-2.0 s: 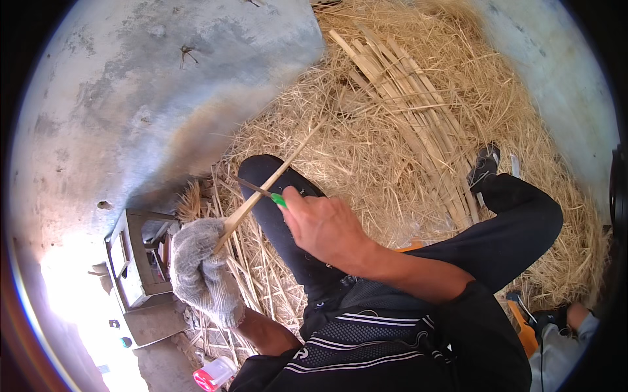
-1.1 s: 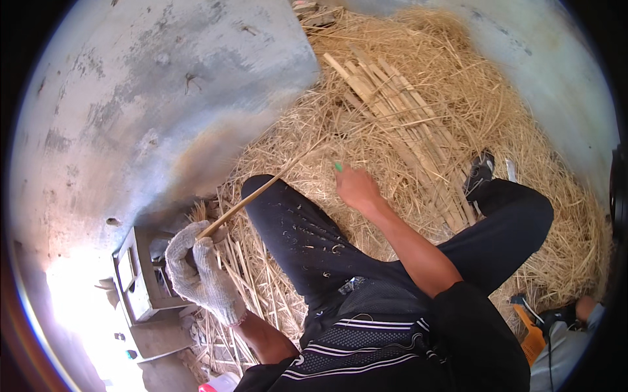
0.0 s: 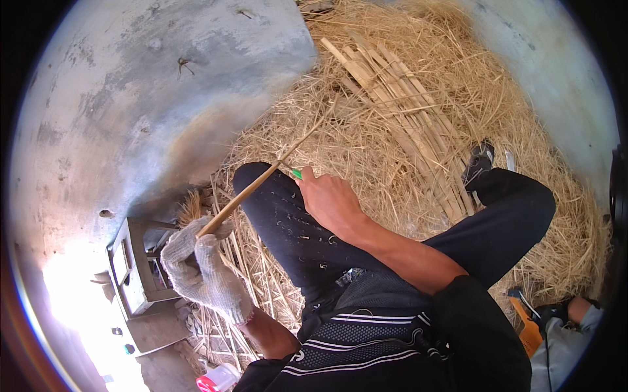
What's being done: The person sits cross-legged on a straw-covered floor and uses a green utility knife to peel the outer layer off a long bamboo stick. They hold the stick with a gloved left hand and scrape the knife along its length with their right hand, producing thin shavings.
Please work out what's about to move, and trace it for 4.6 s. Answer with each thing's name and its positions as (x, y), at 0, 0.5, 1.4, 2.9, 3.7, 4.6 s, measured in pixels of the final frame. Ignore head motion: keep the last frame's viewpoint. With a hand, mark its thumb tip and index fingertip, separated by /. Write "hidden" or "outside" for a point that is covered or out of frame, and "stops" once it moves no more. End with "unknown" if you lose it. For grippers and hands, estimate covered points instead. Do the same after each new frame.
long bamboo stick: (258, 182) (261, 187) (255, 178) (266, 181) (256, 182) (275, 193)
green utility knife: (296, 174) (312, 161) (301, 147) (264, 203) (258, 228) (324, 203)
left hand: (200, 234)/(195, 235) (203, 225)/(201, 225) (201, 218)/(196, 219) (223, 228)/(212, 227) (221, 228)/(207, 222) (258, 220)/(244, 212)
right hand: (304, 184)/(312, 181) (315, 167)/(317, 165) (302, 157)/(305, 157) (283, 213)/(288, 203) (272, 236)/(279, 229) (323, 217)/(329, 210)

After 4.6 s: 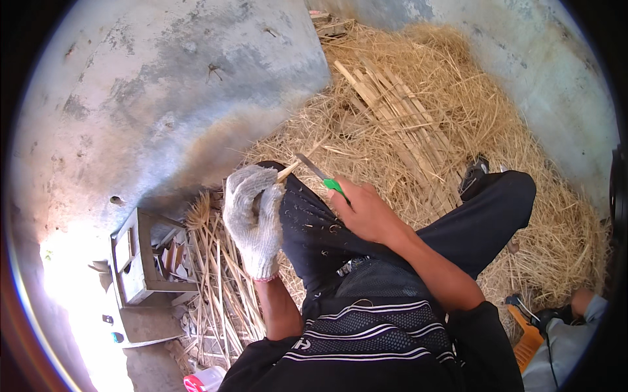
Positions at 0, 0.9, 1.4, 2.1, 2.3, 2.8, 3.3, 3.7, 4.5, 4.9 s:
long bamboo stick: (296, 165) (307, 151) (303, 157) (298, 156) (296, 154) (282, 151) (278, 138) (288, 145) (282, 147) (288, 144)
green utility knife: (333, 185) (334, 170) (299, 202) (298, 208) (312, 184) (297, 168) (405, 185) (307, 166) (280, 176) (328, 164)
left hand: (279, 186)/(270, 177) (297, 192)/(283, 183) (292, 199)/(270, 189) (288, 200)/(262, 190) (289, 196)/(263, 185) (255, 180)/(246, 178) (225, 158)/(221, 164) (258, 166)/(242, 166) (241, 165)/(233, 165) (253, 164)/(244, 164)
right hand: (331, 195)/(336, 193) (334, 174)/(341, 176) (301, 214)/(312, 209) (298, 218)/(306, 215) (318, 194)/(324, 192) (301, 179)/(309, 176) (399, 194)/(406, 192) (307, 176)/(310, 168) (287, 184)/(297, 183) (333, 172)/(338, 172)

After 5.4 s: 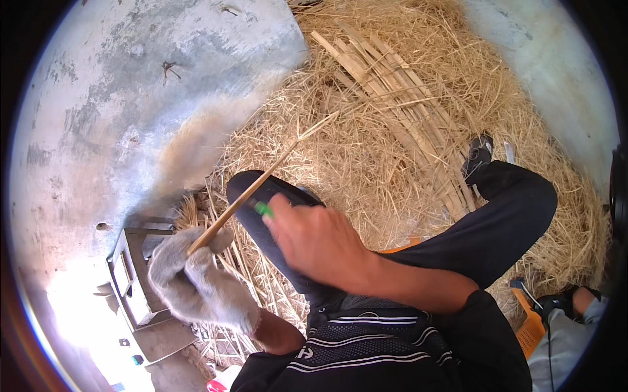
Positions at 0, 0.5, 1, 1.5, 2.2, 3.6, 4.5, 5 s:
green utility knife: (264, 210) (339, 175) (261, 217) (307, 170) (309, 159) (249, 233) (263, 209) (263, 202)
left hand: (186, 252)/(184, 251) (205, 235)/(195, 230) (186, 248)/(183, 239) (175, 250)/(176, 241) (193, 242)/(190, 238) (205, 246)/(204, 246) (216, 239)/(208, 238) (204, 241)/(199, 239)
right hand: (274, 216)/(285, 210) (338, 187)/(339, 179) (270, 221)/(284, 215) (313, 178)/(315, 177) (321, 173)/(322, 168) (259, 240)/(273, 234) (274, 220)/(289, 217) (273, 211)/(285, 206)

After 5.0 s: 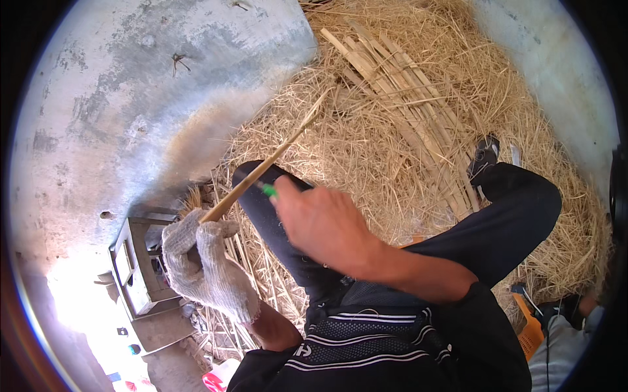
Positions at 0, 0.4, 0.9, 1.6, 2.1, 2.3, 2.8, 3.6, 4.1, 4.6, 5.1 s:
long bamboo stick: (258, 172) (258, 169) (278, 152) (248, 172) (248, 178) (255, 173) (254, 176) (246, 172) (258, 178) (255, 177) (250, 187)
green utility knife: (269, 191) (272, 181) (355, 158) (287, 170) (284, 171) (315, 155) (255, 215) (283, 215) (255, 229) (305, 163) (261, 209)
left hand: (207, 225)/(202, 223) (196, 222)/(192, 215) (208, 200)/(210, 199) (183, 231)/(185, 237) (177, 238)/(182, 243) (183, 242)/(187, 241) (189, 237)/(193, 244) (184, 228)/(183, 230) (210, 234)/(203, 234) (191, 222)/(191, 221) (202, 230)/(197, 225)
right hand: (278, 201)/(290, 197) (279, 191)/(291, 190) (359, 171)/(363, 171) (288, 176)/(300, 175) (289, 184)/(299, 182) (317, 166)/(325, 163) (258, 225)/(272, 216) (293, 226)/(314, 220) (265, 243)/(279, 237) (311, 171)/(317, 162) (270, 217)/(281, 210)

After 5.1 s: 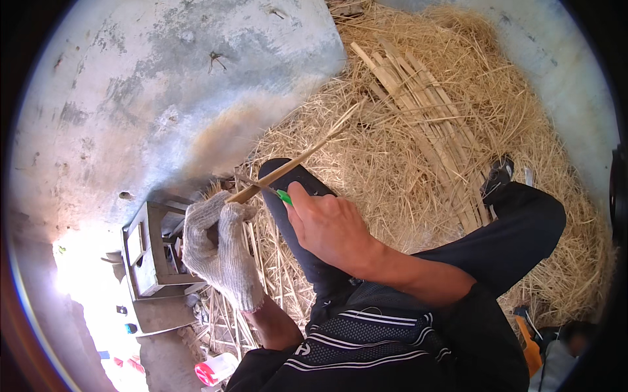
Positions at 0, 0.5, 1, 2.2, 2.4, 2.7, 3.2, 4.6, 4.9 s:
long bamboo stick: (279, 172) (281, 167) (291, 171) (293, 170) (295, 173) (293, 166) (292, 169) (323, 160) (299, 167)
green utility knife: (285, 197) (324, 160) (292, 197) (285, 201) (290, 205) (353, 175) (300, 187) (347, 148) (340, 144)
left hand: (230, 205)/(226, 200) (232, 204)/(229, 199) (248, 208)/(247, 205) (252, 208)/(244, 206) (265, 210)/(250, 203) (245, 201)/(241, 198) (242, 210)/(234, 209) (273, 197)/(266, 197) (236, 200)/(231, 202)
right hand: (291, 205)/(303, 200) (321, 174)/(333, 171) (295, 209)/(308, 207) (288, 209)/(303, 210) (294, 214)/(310, 211) (349, 185)/(354, 184) (304, 200)/(316, 197) (352, 159)/(355, 157) (332, 150)/(334, 148)

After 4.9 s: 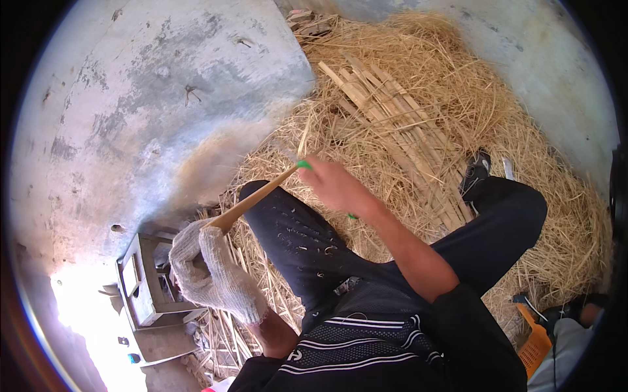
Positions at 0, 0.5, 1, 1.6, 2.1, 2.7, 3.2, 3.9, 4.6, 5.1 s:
long bamboo stick: (262, 192) (258, 190) (261, 190) (249, 190) (251, 191) (258, 199) (261, 189) (226, 134) (262, 166) (257, 176)
green utility knife: (306, 166) (270, 194) (310, 176) (284, 185) (284, 192) (257, 224) (294, 184) (307, 144) (293, 172) (299, 174)
left hand: (211, 227)/(207, 228) (197, 231)/(197, 228) (199, 232)/(198, 226) (186, 233)/(185, 226) (202, 228)/(197, 227) (213, 236)/(207, 233) (205, 227)/(202, 223) (159, 123)/(161, 122) (198, 182)/(196, 181) (190, 203)/(186, 200)
right hand: (299, 172)/(302, 170) (277, 201)/(284, 196) (311, 188)/(312, 183) (281, 188)/(289, 191) (285, 197)/(294, 195) (260, 233)/(272, 229) (299, 188)/(305, 187) (299, 151)/(298, 150) (296, 188)/(302, 184) (308, 185)/(312, 181)

